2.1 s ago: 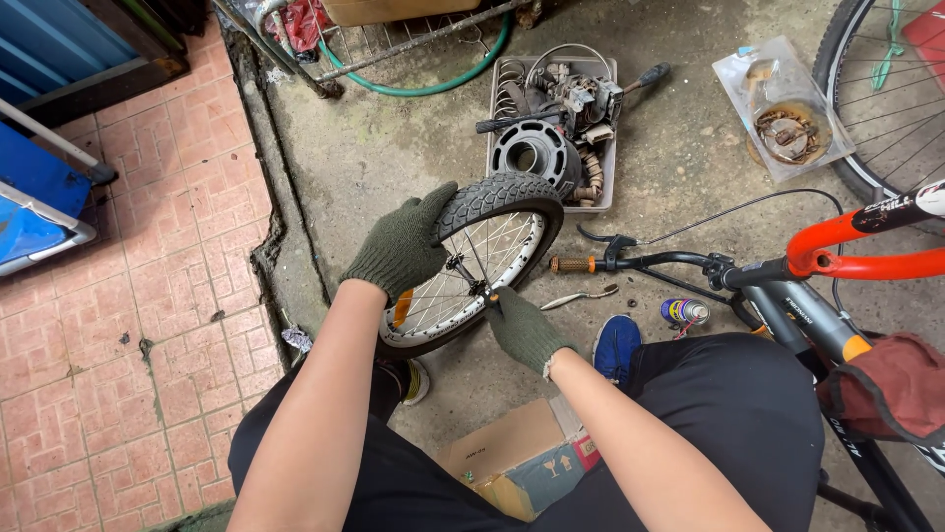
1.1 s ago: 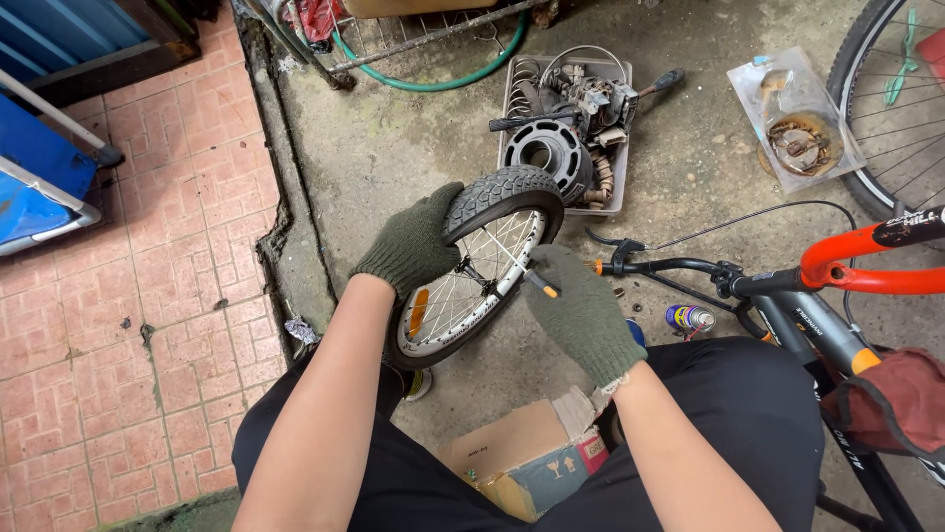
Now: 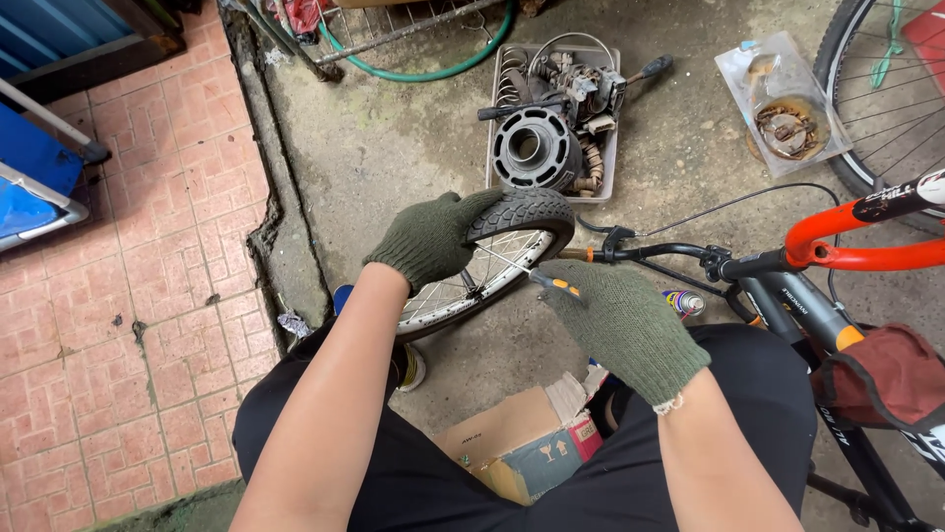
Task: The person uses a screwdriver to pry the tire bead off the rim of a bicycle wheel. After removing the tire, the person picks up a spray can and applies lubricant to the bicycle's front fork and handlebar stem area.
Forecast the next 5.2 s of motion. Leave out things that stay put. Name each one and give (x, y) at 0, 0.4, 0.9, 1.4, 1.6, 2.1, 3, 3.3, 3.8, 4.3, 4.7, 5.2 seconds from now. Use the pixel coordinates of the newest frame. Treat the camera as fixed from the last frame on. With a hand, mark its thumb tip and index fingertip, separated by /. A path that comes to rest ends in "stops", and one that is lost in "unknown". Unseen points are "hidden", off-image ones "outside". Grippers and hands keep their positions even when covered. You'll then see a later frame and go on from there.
small bicycle wheel with white rim and black tire: (462, 267) (456, 266) (459, 268) (464, 264) (464, 264) (474, 273) (470, 276) (471, 276) (485, 280) (471, 270) (475, 270) (476, 277)
screwdriver with black and orange handle: (532, 273) (591, 278) (527, 294) (521, 284) (521, 284) (501, 290) (531, 273) (542, 272) (605, 276) (560, 248) (599, 213) (523, 301)
left hand: (466, 242)/(495, 195) (456, 223)/(499, 187) (464, 246)/(489, 188) (483, 235)/(488, 187) (481, 236)/(484, 191) (496, 231)/(488, 192) (482, 235)/(476, 187) (485, 241)/(480, 191) (503, 262)/(526, 224) (500, 244)/(508, 193) (505, 254)/(521, 211) (522, 257)/(549, 224)
right hand: (550, 293)/(542, 268) (628, 310)/(611, 273) (530, 311)/(535, 292) (530, 309)/(528, 310) (547, 302)/(530, 302) (507, 306)/(499, 314) (531, 301)/(532, 278) (543, 297)/(547, 278) (603, 286)/(608, 248) (551, 263)/(568, 233) (606, 187)/(614, 179) (505, 299)/(512, 276)

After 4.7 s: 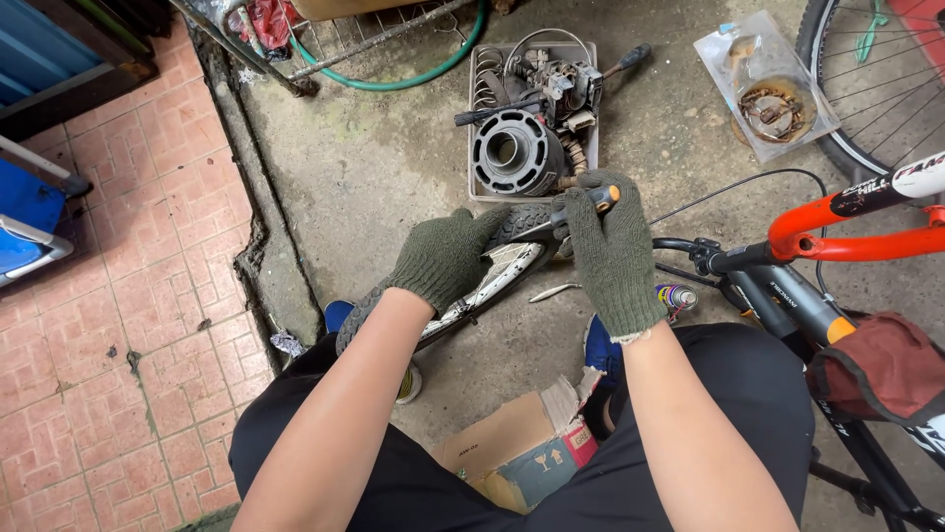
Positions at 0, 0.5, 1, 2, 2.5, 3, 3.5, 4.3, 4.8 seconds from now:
small bicycle wheel with white rim and black tire: (453, 279) (454, 287) (437, 282) (413, 283) (442, 253) (451, 250) (456, 250) (452, 250) (460, 257)
screwdriver with black and orange handle: (569, 216) (495, 314) (543, 279) (536, 322) (512, 282) (493, 282) (482, 275) (501, 273) (515, 268)
left hand: (483, 262)/(495, 217) (499, 263)/(524, 228) (468, 255)/(493, 222) (463, 258)/(451, 228) (415, 246)/(406, 215) (425, 244)/(422, 217) (447, 247)/(438, 218) (419, 251)/(413, 213) (428, 255)/(418, 224)
right hand: (573, 189)/(582, 180) (476, 313)/(481, 289) (560, 306)/(563, 281) (562, 344)/(562, 328) (533, 309)/(540, 297) (500, 313)/(505, 300) (475, 299)/(483, 285) (506, 295)/(523, 255) (523, 271)/(547, 247)

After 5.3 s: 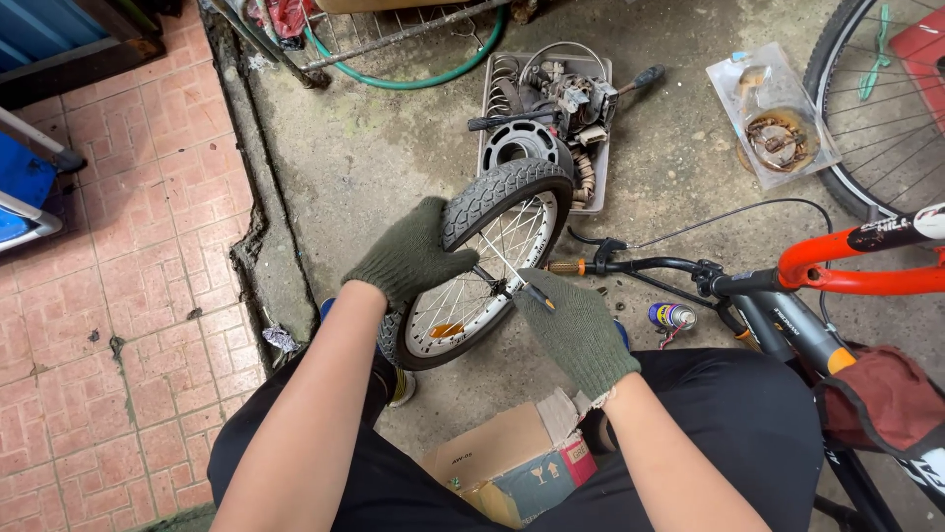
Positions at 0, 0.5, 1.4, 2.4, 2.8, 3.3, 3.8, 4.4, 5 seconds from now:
small bicycle wheel with white rim and black tire: (475, 266) (504, 287) (485, 276) (496, 294) (484, 281) (478, 274) (484, 282) (478, 284) (490, 293)
screwdriver with black and orange handle: (521, 279) (585, 285) (542, 288) (564, 317) (602, 292) (558, 291) (518, 290) (550, 287) (641, 250)
left hand: (477, 256)/(445, 218) (505, 284)/(494, 246) (492, 237)/(472, 198) (505, 291)/(511, 221) (471, 260)/(478, 208) (462, 248)/(475, 189) (474, 259)/(497, 194) (475, 261)/(491, 198) (489, 273)/(510, 215)
right hand: (524, 305)/(524, 276) (578, 298)/(600, 242) (563, 317)/(563, 284) (590, 346)/(572, 327) (625, 326)/(619, 293) (583, 309)/(576, 300) (521, 315)/(519, 303) (554, 297)/(565, 269) (659, 236)/(647, 239)

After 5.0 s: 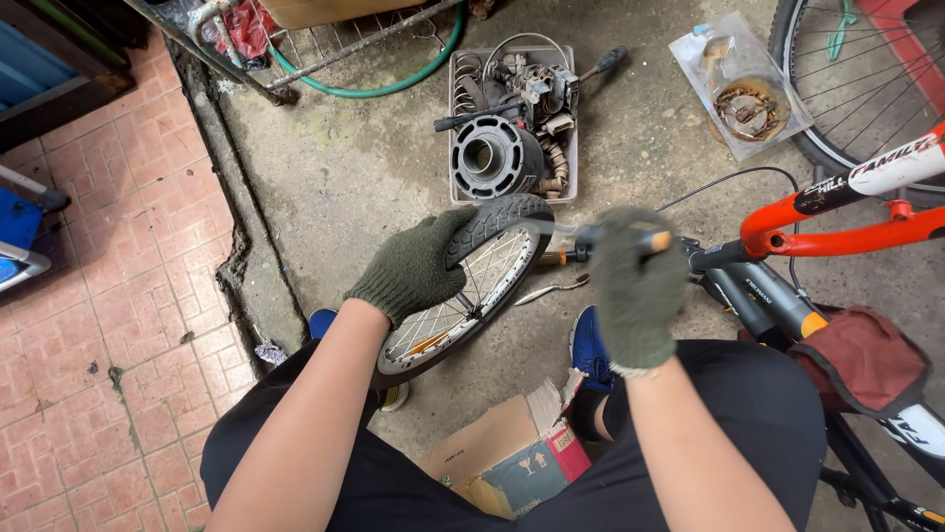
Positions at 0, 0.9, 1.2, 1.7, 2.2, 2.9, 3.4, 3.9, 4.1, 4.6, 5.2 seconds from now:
small bicycle wheel with white rim and black tire: (458, 293) (451, 290) (446, 296) (444, 296) (443, 298) (471, 326) (476, 345) (494, 313) (492, 309) (497, 315) (468, 321)
screwdriver with black and orange handle: (594, 235) (564, 238) (572, 245) (566, 244) (574, 241) (526, 341) (526, 351) (502, 362) (499, 354) (507, 345) (513, 308)
left hand: (454, 273)/(470, 212) (454, 255)/(465, 206) (477, 241)/(464, 209) (468, 242)/(459, 229) (466, 260)/(444, 223) (507, 275)/(505, 254) (479, 309)/(493, 282) (451, 302)/(472, 314) (456, 305)/(482, 309) (469, 315)/(470, 310) (466, 320)/(414, 297)
right hand: (609, 220)/(598, 224) (576, 231)/(572, 224) (566, 222)/(573, 227) (548, 239)/(555, 226) (572, 245)/(567, 222) (491, 264)/(497, 289) (492, 269)/(493, 286) (467, 394)/(488, 367) (463, 379)/(480, 356) (463, 359)/(489, 326) (495, 317)/(505, 304)

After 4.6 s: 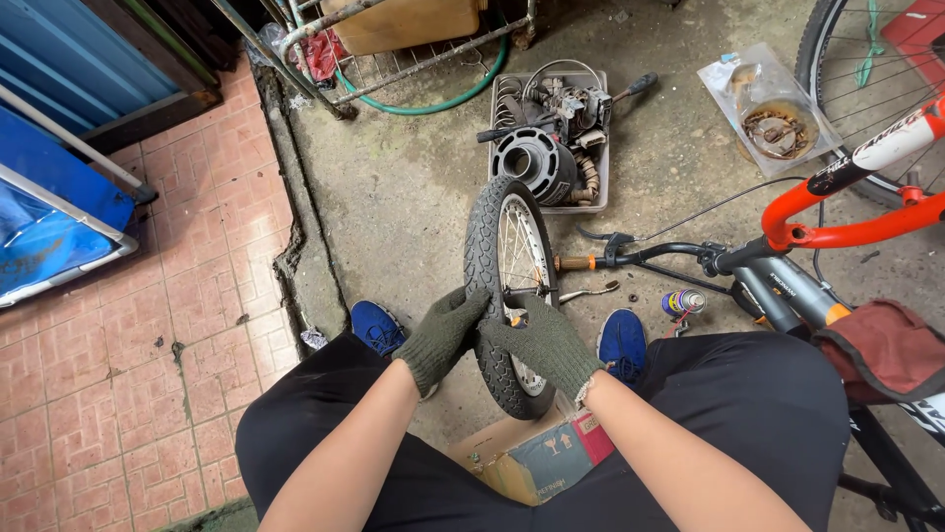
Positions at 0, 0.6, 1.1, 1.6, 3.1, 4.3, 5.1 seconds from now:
small bicycle wheel with white rim and black tire: (511, 296) (484, 301) (467, 291) (463, 241) (480, 260) (504, 278) (499, 276)
screwdriver with black and orange handle: (518, 321) (527, 300) (572, 282) hidden hidden (569, 287) (562, 287)
left hand: (485, 294)/(487, 294) (482, 296)/(436, 280) (453, 334)/(436, 277) (320, 288)/(332, 234) (293, 221)/(345, 204) (502, 287)/(497, 268) (552, 316)/(548, 281)
right hand: (477, 328)/(503, 306) (510, 306)/(520, 297) (560, 290)/(564, 285) (616, 234)/(619, 240) (597, 256)/(608, 256) (525, 307)/(563, 276) (509, 287)/(562, 264)

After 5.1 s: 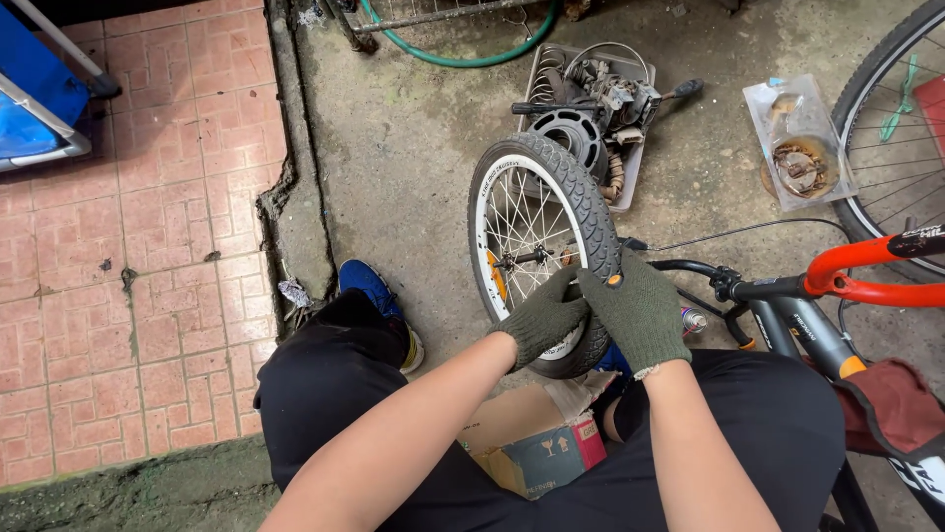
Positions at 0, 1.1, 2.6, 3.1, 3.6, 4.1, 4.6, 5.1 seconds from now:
small bicycle wheel with white rim and black tire: (543, 256) (512, 231) (557, 214) (547, 214) (559, 211) (577, 176) (605, 193) (602, 174)
screwdriver with black and orange handle: (613, 279) (624, 261) (644, 237) (637, 231) (661, 236) (690, 243) (697, 248) (668, 252)
left hand: (591, 307)/(587, 269) (554, 227)/(531, 215) (527, 217)/(528, 192) (526, 238)/(535, 206) (558, 211)/(570, 190) (562, 170)/(580, 110) (635, 175)/(658, 153) (607, 146)/(623, 97)
right hand: (562, 271)/(612, 256) (597, 254)/(605, 230) (628, 231)/(644, 202) (618, 224)/(633, 195) (643, 239)/(664, 203) (668, 228)/(696, 212) (688, 231)/(713, 209) (657, 240)/(678, 222)

